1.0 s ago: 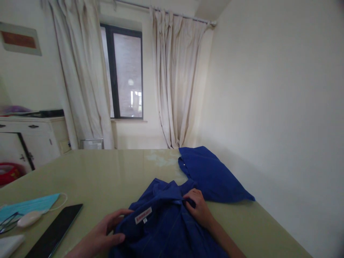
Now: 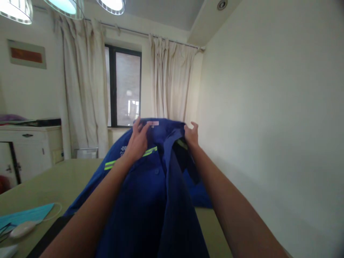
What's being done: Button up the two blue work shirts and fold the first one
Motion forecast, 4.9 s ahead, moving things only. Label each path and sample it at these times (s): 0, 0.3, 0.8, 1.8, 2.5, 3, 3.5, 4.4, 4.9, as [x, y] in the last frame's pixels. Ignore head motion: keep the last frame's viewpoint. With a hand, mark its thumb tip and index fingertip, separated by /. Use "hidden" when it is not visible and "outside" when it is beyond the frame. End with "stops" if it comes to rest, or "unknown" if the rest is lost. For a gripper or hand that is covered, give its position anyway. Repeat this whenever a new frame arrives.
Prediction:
blue work shirt with reflective stripes: [156, 208] [154, 228] [149, 217] [151, 197] [146, 196] [146, 198] [146, 199] stops
left hand: [146, 137]/[149, 124] [139, 219]/[138, 206] [135, 202]/[138, 192] [145, 187]/[144, 183] [139, 236]/[145, 223] [145, 244]/[148, 226] [151, 243]/[150, 224] [158, 225]/[158, 223] [154, 223]/[154, 223]
right hand: [188, 125]/[191, 123] [183, 191]/[182, 187] [165, 236]/[164, 214] [157, 190]/[154, 189] [149, 236]/[143, 225] [159, 216]/[155, 214] [159, 212]/[161, 213] [163, 209]/[162, 210] [157, 223]/[156, 219]

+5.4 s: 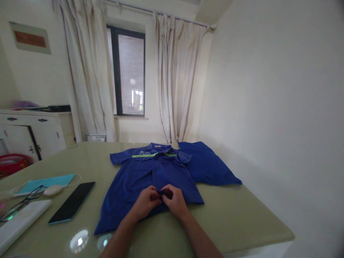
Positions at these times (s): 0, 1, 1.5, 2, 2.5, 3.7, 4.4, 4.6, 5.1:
left hand: [160, 203]/[160, 203] [159, 194]/[161, 196] [160, 193]/[162, 195] [157, 193]/[160, 193] [160, 192]/[159, 196] [158, 199]/[156, 200] [162, 200]/[165, 203] [157, 203]/[162, 204] [151, 204]/[156, 193]
right hand: [163, 197]/[160, 193] [165, 188]/[163, 198] [164, 195]/[162, 195] [163, 196]/[161, 195] [164, 195]/[163, 197] [162, 195]/[163, 197] [162, 193]/[163, 191] stops

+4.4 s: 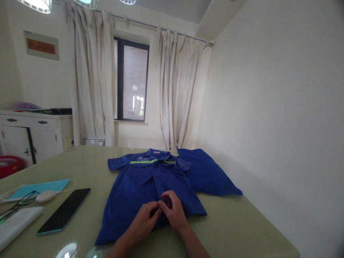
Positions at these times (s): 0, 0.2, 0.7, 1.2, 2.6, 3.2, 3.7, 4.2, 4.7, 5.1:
blue work shirt with reflective stripes: [153, 183] [154, 183] [153, 185] [155, 186] [155, 188] [155, 187] [155, 187] [154, 187] [155, 188] [153, 192]
left hand: [161, 209]/[163, 212] [155, 212]/[160, 213] [149, 212]/[154, 200] [156, 202]/[160, 202] [156, 198]/[159, 201] [155, 196]/[158, 197] [156, 195]/[159, 197] [156, 197]/[156, 195] [155, 194]/[159, 196] [152, 211]/[155, 202]
right hand: [160, 201]/[162, 199] [160, 203]/[161, 201] [158, 202]/[159, 201] [164, 197]/[163, 198] [163, 201]/[160, 200] [162, 193]/[158, 199] [161, 198]/[158, 198] [161, 198]/[161, 199] [163, 194]/[161, 195] [153, 196]/[158, 198]

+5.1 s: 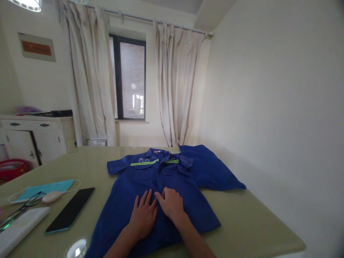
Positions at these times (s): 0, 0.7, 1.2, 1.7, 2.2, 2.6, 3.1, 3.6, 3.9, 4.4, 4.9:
blue work shirt with reflective stripes: [156, 189] [157, 192] [156, 197] stops
left hand: [156, 207]/[158, 198] [156, 191]/[157, 187] [155, 193]/[157, 194] [157, 191]/[158, 192] [156, 191]/[159, 190] [155, 190]/[159, 191] [155, 189]/[159, 189] [155, 189]/[160, 189] [156, 189]/[160, 190] [157, 190]/[158, 191] [155, 195]/[159, 188]
right hand: [156, 193]/[161, 195] [166, 191]/[164, 194] [161, 191]/[162, 188] [164, 187]/[161, 191] [163, 187]/[159, 189] [162, 188]/[161, 189] [162, 189]/[160, 190] [162, 187]/[160, 190] [162, 190]/[159, 190] stops

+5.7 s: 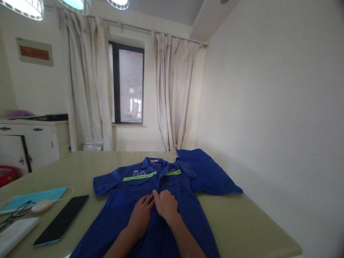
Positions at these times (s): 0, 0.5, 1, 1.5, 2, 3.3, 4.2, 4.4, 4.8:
blue work shirt with reflective stripes: [153, 209] [153, 218] [155, 217] [155, 219] [153, 218] [154, 220] [153, 224] [153, 230] [153, 229]
left hand: [149, 211]/[158, 199] [150, 197]/[152, 196] [153, 195]/[156, 195] [152, 199]/[155, 198] [150, 198]/[155, 199] [151, 201]/[155, 197] [152, 209]/[157, 200] [147, 212]/[154, 206] [151, 194]/[153, 195]
right hand: [155, 192]/[158, 197] [160, 198]/[157, 200] unknown

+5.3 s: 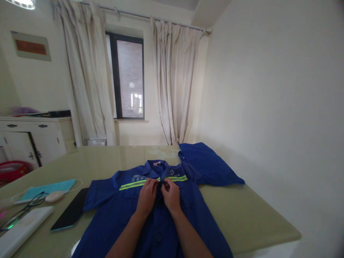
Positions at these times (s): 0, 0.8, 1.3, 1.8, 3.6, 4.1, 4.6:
blue work shirt with reflective stripes: [158, 218] [158, 218] [158, 216] [158, 216] [156, 226] [155, 225] [156, 212]
left hand: [156, 184]/[160, 184] [157, 184]/[160, 184] [157, 185]/[158, 186] [156, 186]/[159, 186] [166, 221]/[170, 206] [169, 240]/[171, 215] [173, 207]/[172, 191]
right hand: [163, 185]/[161, 182] [162, 184]/[158, 186] [162, 186]/[161, 186] [162, 186]/[160, 188] [173, 161]/[173, 154] [203, 191]/[209, 192] [199, 159]/[199, 161]

